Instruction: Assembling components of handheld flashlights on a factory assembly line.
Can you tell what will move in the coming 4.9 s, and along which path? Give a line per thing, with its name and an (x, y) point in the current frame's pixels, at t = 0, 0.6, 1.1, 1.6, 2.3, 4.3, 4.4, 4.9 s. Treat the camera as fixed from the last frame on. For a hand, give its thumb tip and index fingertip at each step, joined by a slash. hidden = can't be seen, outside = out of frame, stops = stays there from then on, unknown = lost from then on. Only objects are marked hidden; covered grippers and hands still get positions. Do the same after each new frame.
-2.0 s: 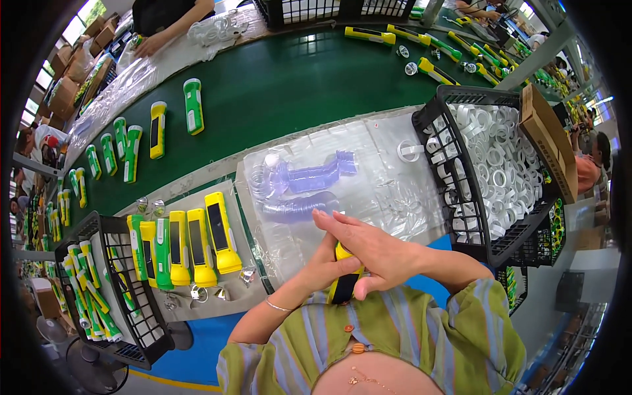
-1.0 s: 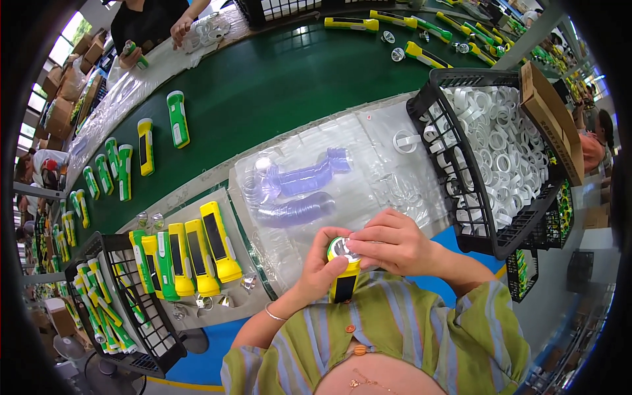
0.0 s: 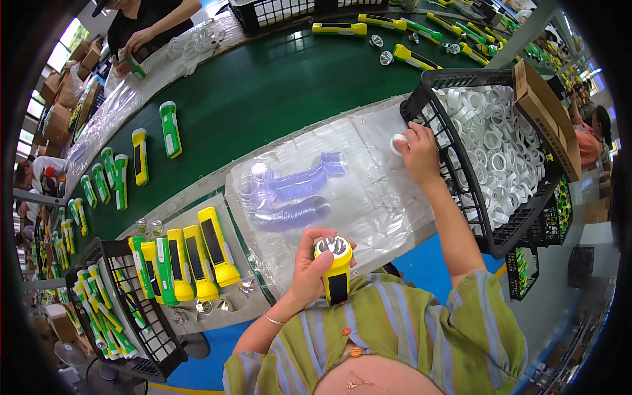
yellow and green flashlight: (336, 271) (336, 274) (347, 239) (344, 219) (339, 215) (343, 258) (343, 260) (339, 255)
white plastic ring: (400, 144) (341, 240) (360, 200) (372, 176) (369, 176) (343, 256) (344, 257) (349, 248)
left hand: (329, 254)/(332, 235) (324, 252)/(332, 235) (350, 255)/(328, 218) (341, 252)/(331, 212) (333, 242)/(323, 203) (361, 274)/(357, 235) (361, 267)/(353, 228) (359, 264)/(351, 233)
right hand: (401, 141)/(408, 130) (354, 260)/(337, 229) (349, 221)/(351, 195) (369, 188)/(366, 161) (370, 165)/(351, 164) (347, 293)/(313, 235) (349, 285)/(315, 227) (336, 248)/(317, 222)

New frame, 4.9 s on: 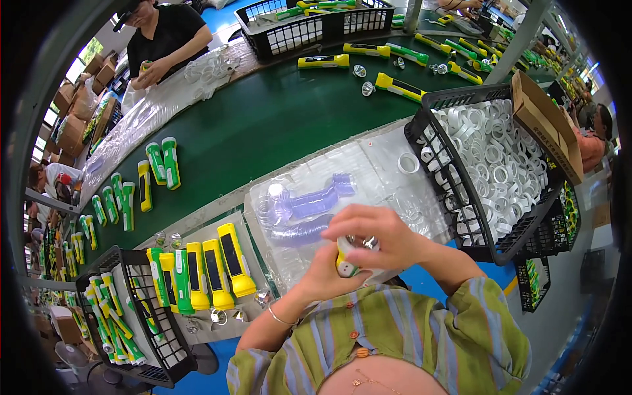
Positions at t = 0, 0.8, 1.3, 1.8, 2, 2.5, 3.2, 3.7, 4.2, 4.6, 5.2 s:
yellow and green flashlight: (351, 257) (312, 171) (187, 141) (177, 158) stops
yellow and green flashlight: (399, 88) (399, 88) (399, 97) (319, 194) (343, 251) (346, 288) (334, 285) (345, 283) (340, 278) (343, 283) (360, 236)
white plastic ring: (357, 242) (211, 146) (185, 127) (171, 139) stops
white plastic ring: (408, 163) (408, 163) (408, 163) (408, 163) (408, 163) (408, 163) (408, 163) (408, 163) (407, 172) (353, 247) (375, 197)
clear plastic lens: hidden hidden hidden hidden hidden hidden (332, 225) (343, 261) (337, 258) (343, 261) hidden
left hand: (369, 274)/(362, 246) (321, 208)/(311, 194) (208, 154)/(189, 141) (324, 176)/(315, 145) (353, 249)/(355, 202) (365, 292)/(361, 249) (321, 267)/(337, 252) (341, 271)/(348, 249) (333, 263)/(339, 245) (334, 268)/(346, 249) (361, 272)/(336, 233)
right hand: (348, 255)/(331, 232) (318, 123)/(311, 138) (385, 96)/(386, 79) (343, 172)/(338, 140) (345, 187)/(322, 162) (359, 307)/(325, 252) (341, 237)/(338, 223) (366, 272)/(357, 263) (402, 185)/(407, 178) (363, 262)/(349, 234) (364, 215)/(370, 187)

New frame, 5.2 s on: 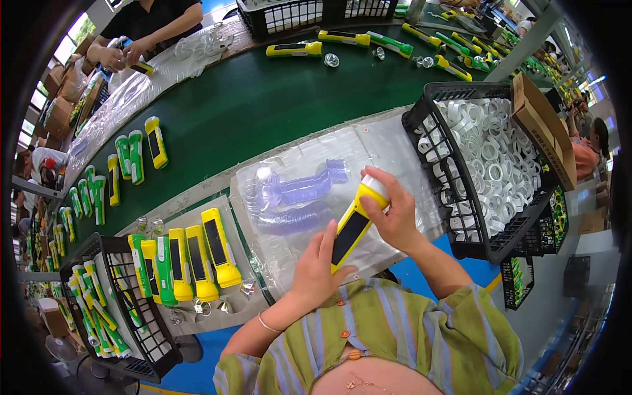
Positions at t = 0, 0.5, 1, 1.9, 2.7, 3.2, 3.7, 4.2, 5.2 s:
yellow and green flashlight: (354, 225) (348, 217) (358, 238) (347, 222) (344, 229) (342, 254) (342, 251) (341, 255) (352, 220)
white plastic ring: (374, 186) (375, 179) (388, 194) (362, 188) (351, 196) (343, 250) (343, 247) (344, 252) (376, 167)
clear plastic lens: hidden hidden hidden hidden (348, 196) (341, 252) (340, 249) (339, 254) hidden
left hand: (353, 263)/(329, 222) (345, 250)/(330, 211) (322, 245)/(352, 240) (354, 263)/(335, 222) (361, 258)/(350, 233) (364, 260)/(351, 228) (357, 244)/(341, 220) (357, 246)/(339, 221) (344, 282)/(353, 252)
right hand: (361, 204)/(368, 175) (370, 191)/(371, 166) (404, 180)/(365, 177) (348, 182)/(337, 182) (334, 210)/(318, 177) (334, 283)/(304, 231) (337, 245)/(316, 227) (335, 246)/(314, 232) (362, 168)/(345, 168)

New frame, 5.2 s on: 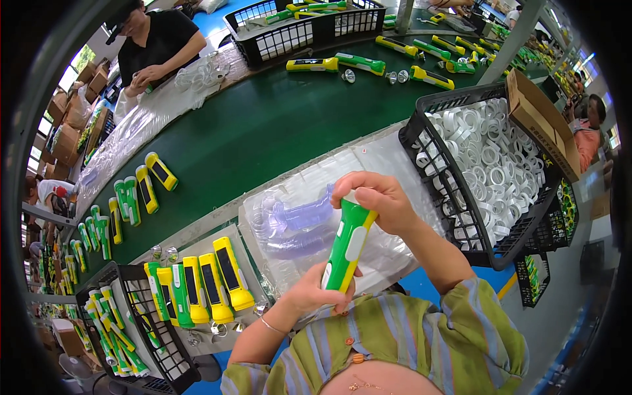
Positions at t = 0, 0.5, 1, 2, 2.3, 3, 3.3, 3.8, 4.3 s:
yellow and green flashlight: (348, 244) (325, 200) (203, 140) (182, 154) stops
yellow and green flashlight: (312, 65) (312, 65) (312, 65) (302, 226) (331, 286) (327, 295) (326, 292) (343, 294) (341, 286)
white plastic ring: (359, 198) (232, 131) (200, 115) (179, 132) stops
clear plastic lens: hidden hidden hidden hidden hidden (332, 233) (341, 234) (340, 273) (337, 263)
left hand: (348, 299)/(357, 270) (334, 256)/(334, 242) (214, 159)/(199, 159) (310, 242)/(300, 199) (358, 285)/(348, 241) (311, 271)/(323, 260) (310, 272)/(324, 259) (345, 284)/(347, 260) (334, 268)/(341, 252)
right hand: (356, 193)/(340, 194) (328, 149)/(316, 162) (331, 78)/(340, 65) (323, 222)/(310, 197) (343, 303)/(305, 244) (339, 244)/(338, 221) (349, 239)/(347, 229) (359, 293)/(349, 275) (461, 167)/(464, 140)

